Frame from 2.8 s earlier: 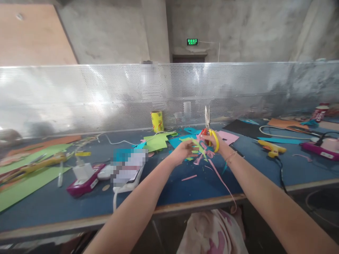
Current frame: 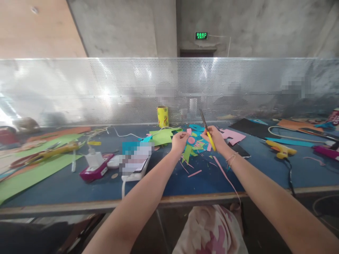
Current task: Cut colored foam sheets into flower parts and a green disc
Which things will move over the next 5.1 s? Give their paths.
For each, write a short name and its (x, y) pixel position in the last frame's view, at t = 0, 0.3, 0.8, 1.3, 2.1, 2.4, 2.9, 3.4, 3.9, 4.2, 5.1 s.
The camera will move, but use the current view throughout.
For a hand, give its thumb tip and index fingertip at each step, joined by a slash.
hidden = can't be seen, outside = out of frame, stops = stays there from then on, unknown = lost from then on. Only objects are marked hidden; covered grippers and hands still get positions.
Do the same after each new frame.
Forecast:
red and yellow handled scissors: (204, 134) (204, 134) (199, 141) (196, 141) (194, 137) (194, 137) (194, 137) (194, 137) (196, 139) (196, 137) (193, 138)
pink and blue foam flower with green ribbon tails: (191, 142) (188, 137) (189, 137) (190, 136) (190, 136) (190, 136) (190, 136) (190, 135) (192, 136) (192, 136) (189, 135)
left hand: (190, 134)/(189, 136) (185, 132)/(184, 133) (186, 130)/(184, 132) (187, 130)/(186, 130) (188, 129)/(187, 128) (189, 129)/(188, 129) (189, 129)/(188, 129) (188, 129)/(188, 129) (190, 130)/(190, 131) (190, 131)/(189, 131) (186, 128)/(186, 129)

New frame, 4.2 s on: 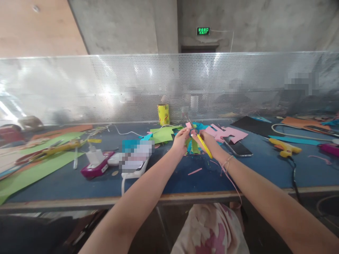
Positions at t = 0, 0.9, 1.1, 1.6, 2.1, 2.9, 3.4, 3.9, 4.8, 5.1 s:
red and yellow handled scissors: (197, 135) (194, 136) (200, 134) (209, 129) (210, 129) (208, 131) (209, 131) (206, 132) (195, 138) (195, 139)
pink and blue foam flower with green ribbon tails: (193, 133) (189, 133) (188, 131) (192, 138) (193, 141) (192, 142) (193, 144) (192, 142) (190, 138) (189, 138)
left hand: (191, 128)/(190, 129) (187, 126)/(186, 126) (184, 126)/(183, 128) (190, 132)/(186, 132) (191, 135)/(189, 134) (190, 133)/(190, 134) (194, 134)/(193, 139) unknown
right hand: (192, 137)/(197, 139) (192, 140)/(198, 137) (194, 135)/(200, 135) (202, 133)/(206, 131) (202, 132)/(204, 133) (198, 136)/(202, 136) (199, 135)/(205, 135) (201, 135)/(208, 134) (194, 143)/(201, 138) (193, 144)/(199, 139)

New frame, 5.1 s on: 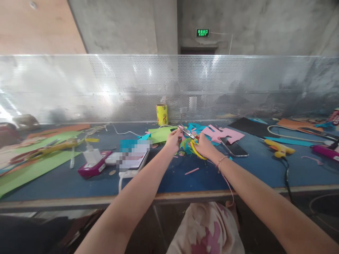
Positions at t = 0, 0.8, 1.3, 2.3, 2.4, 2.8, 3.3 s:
red and yellow handled scissors: (192, 139) (191, 138) (191, 138) (207, 128) (208, 129) (207, 133) (209, 140)
left hand: (183, 128)/(181, 131) (184, 130)/(183, 131) (184, 130)/(183, 132) (183, 130)/(180, 132) (185, 132)/(182, 132) (187, 136)/(186, 131) (183, 136)/(180, 134)
right hand: (191, 144)/(196, 139) (190, 143)/(196, 138) (191, 143)/(197, 138) (202, 127)/(204, 134) (204, 126)/(205, 134) (205, 127)/(204, 137) (209, 131)/(205, 141)

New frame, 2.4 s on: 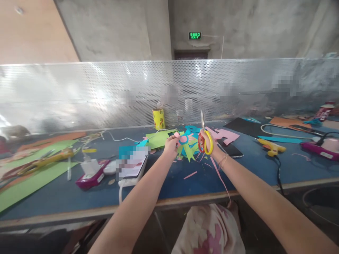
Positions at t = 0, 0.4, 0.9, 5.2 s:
red and yellow handled scissors: (204, 133) (203, 136) (205, 142) (209, 159)
pink and blue foam flower with green ribbon tails: (184, 140) (185, 142) (182, 143) (177, 161)

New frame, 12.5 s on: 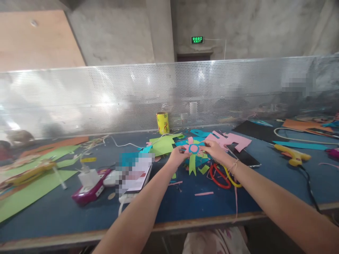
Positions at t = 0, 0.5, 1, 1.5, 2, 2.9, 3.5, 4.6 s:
red and yellow handled scissors: (221, 173) (221, 173) (221, 173) (221, 173) (221, 173) (221, 173) (225, 172) (211, 144)
pink and blue foam flower with green ribbon tails: (194, 150) (192, 149) (195, 147) (194, 149) (193, 151) (180, 146) (177, 144) (184, 144)
left hand: (194, 154)/(188, 151) (194, 151)/(185, 156) (193, 152)/(189, 156) (190, 148)/(190, 147) (191, 150)/(189, 152) (182, 143)/(178, 146) (179, 142)/(176, 143) (186, 144)/(181, 144)
right hand: (199, 148)/(201, 148) (197, 149)/(198, 146) (198, 148)/(202, 146) (198, 149)/(204, 148) (200, 145)/(201, 146) (216, 171)/(214, 163) (222, 169)/(220, 164) (205, 144)/(207, 137)

